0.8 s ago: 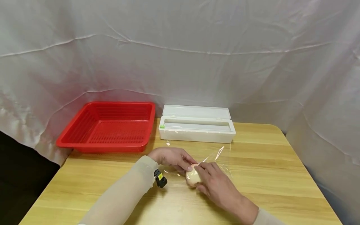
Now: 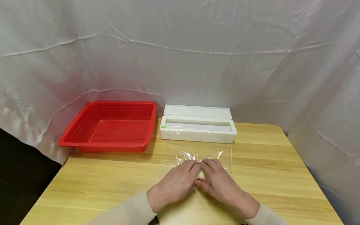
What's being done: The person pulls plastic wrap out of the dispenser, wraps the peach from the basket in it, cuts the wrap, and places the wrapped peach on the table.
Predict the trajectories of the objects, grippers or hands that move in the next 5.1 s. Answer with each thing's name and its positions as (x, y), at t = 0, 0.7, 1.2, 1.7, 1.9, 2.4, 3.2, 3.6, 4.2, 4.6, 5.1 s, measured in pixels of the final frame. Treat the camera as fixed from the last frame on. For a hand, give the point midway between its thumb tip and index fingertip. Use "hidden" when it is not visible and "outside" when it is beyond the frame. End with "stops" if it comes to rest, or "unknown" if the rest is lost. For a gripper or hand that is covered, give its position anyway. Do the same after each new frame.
pink and yellow peach: (200, 174) (199, 172) (200, 170) (199, 166) (198, 164) (197, 159) (200, 158) (200, 156) (199, 155) (197, 151) (197, 149)
clear plastic wrap sheet: (201, 154) (199, 152) (202, 154) (202, 149) (202, 148) (201, 146) (201, 143) (200, 143) (199, 147) stops
left hand: (199, 175) (197, 170) (198, 169) (201, 166) (200, 165) (198, 159) (201, 160) (202, 158) (202, 154) (201, 151) (199, 148)
right hand: (199, 174) (202, 171) (219, 170) (203, 167) (199, 166) (197, 161) (196, 160) (197, 157) (203, 144) (200, 153) (198, 149)

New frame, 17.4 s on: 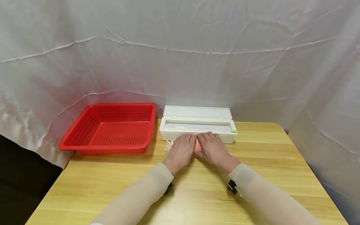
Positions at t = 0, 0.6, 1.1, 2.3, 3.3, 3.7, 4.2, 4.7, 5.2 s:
pink and yellow peach: hidden (196, 162) (197, 161) (191, 164) (191, 169) (188, 167) (188, 166) (190, 167) (190, 168)

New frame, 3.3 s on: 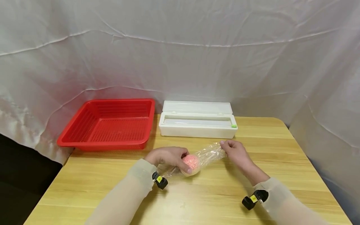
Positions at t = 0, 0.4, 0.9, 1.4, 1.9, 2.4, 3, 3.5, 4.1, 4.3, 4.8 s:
pink and yellow peach: (190, 165) (188, 163) (187, 162) (189, 163) (190, 164) (191, 162) (193, 159) (194, 157) (196, 159) (197, 162) (200, 170)
clear plastic wrap sheet: (199, 160) (197, 157) (196, 157) (198, 159) (199, 160) (199, 158) (199, 157) (199, 156) (201, 158) (202, 161) (200, 170)
left hand: (191, 167) (188, 165) (188, 163) (190, 166) (191, 166) (192, 164) (197, 162) (198, 155) (198, 157) (200, 161) (202, 170)
right hand: (223, 146) (222, 148) (223, 146) (221, 140) (220, 143) (216, 141) (217, 138) (218, 136) (218, 139) (215, 140) (205, 147)

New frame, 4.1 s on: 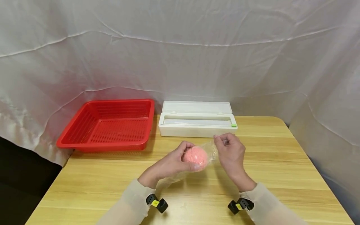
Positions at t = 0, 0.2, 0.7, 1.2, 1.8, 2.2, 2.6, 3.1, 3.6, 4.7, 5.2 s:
pink and yellow peach: (196, 159) (198, 162) (200, 170) (201, 174) (206, 160) (198, 157) (199, 161) (198, 158) stops
clear plastic wrap sheet: (201, 157) (202, 161) (200, 170) (201, 174) (206, 160) (200, 154) (202, 161) (202, 154) (198, 152) stops
left hand: (198, 157) (200, 161) (202, 170) (198, 172) (197, 158) (204, 158) (205, 161) (199, 149) (196, 144) (191, 145) (194, 146)
right hand: (218, 139) (215, 140) (205, 147) (201, 153) (214, 144) (207, 150) (207, 147) (213, 139) (202, 139) (198, 140) (199, 141)

